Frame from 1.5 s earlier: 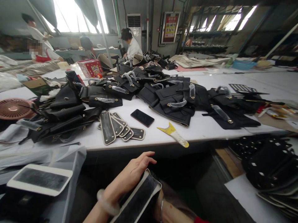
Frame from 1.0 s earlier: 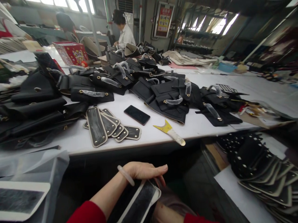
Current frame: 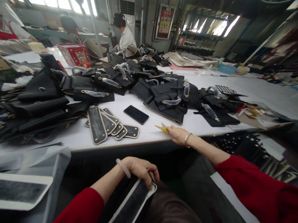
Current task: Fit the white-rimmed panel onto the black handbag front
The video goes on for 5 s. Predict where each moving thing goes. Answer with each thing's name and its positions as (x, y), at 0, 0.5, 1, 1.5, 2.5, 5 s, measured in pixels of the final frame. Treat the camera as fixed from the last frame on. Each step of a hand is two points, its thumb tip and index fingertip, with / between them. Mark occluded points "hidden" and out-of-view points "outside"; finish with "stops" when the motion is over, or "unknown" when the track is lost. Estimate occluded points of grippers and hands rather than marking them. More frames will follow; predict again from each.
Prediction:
black handbag with white-rimmed panel: (133, 202) (135, 199) (135, 198) (136, 196) (130, 201) hidden
yellow forked scraper tool: (167, 130) (169, 197) (163, 196) (159, 195) (144, 195) hidden
left hand: (150, 197)/(157, 183) (153, 197)/(160, 181) (154, 193)/(160, 173) (153, 190)/(160, 172) (153, 174)/(157, 162) unknown
right hand: (171, 139)/(167, 134) (167, 189)/(171, 197) (162, 187)/(165, 195) (157, 186)/(159, 197) (144, 183)/(146, 204) unknown

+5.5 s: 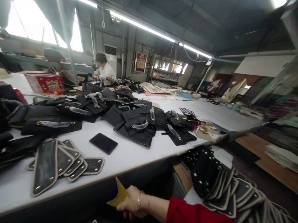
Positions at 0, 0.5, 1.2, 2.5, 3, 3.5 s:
yellow forked scraper tool: (121, 196) (114, 213) (102, 214) outside outside (104, 201)
right hand: (119, 212)/(122, 213) (113, 215)/(120, 216) (88, 208)/(102, 198) outside/(102, 220) (94, 222)/outside (91, 215)/(95, 210)

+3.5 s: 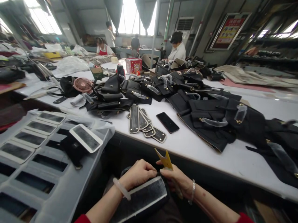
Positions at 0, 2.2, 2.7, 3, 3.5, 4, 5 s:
black handbag with white-rimmed panel: (141, 198) hidden hidden hidden (106, 215) (105, 215) outside
yellow forked scraper tool: (168, 166) (102, 199) (99, 197) (98, 199) (96, 200) (96, 199) (108, 204)
right hand: (161, 169)/(158, 165) (95, 196)/(104, 192) (87, 197)/(99, 190) (84, 201)/(97, 192) (82, 204)/(95, 193) (80, 207)/(94, 195) (96, 205)/(107, 198)

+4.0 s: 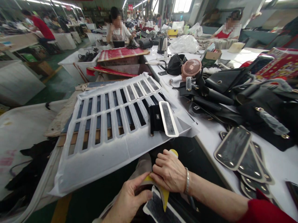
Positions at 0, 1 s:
black handbag with white-rimmed panel: (164, 212) outside
yellow forked scraper tool: (161, 185) (167, 202)
left hand: (154, 194)/(157, 175) (154, 187)/(159, 201)
right hand: (150, 174)/(159, 176) (158, 188)/(165, 193)

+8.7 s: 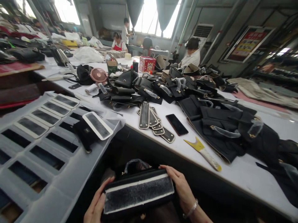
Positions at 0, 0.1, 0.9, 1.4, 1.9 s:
left hand: (104, 189)/(111, 179) (104, 189)/(112, 179) (106, 188)/(116, 179) stops
right hand: (168, 166)/(161, 167) (166, 165)/(160, 167) (163, 170)/(160, 165) (158, 156)/(156, 148) (144, 126)/(143, 122)

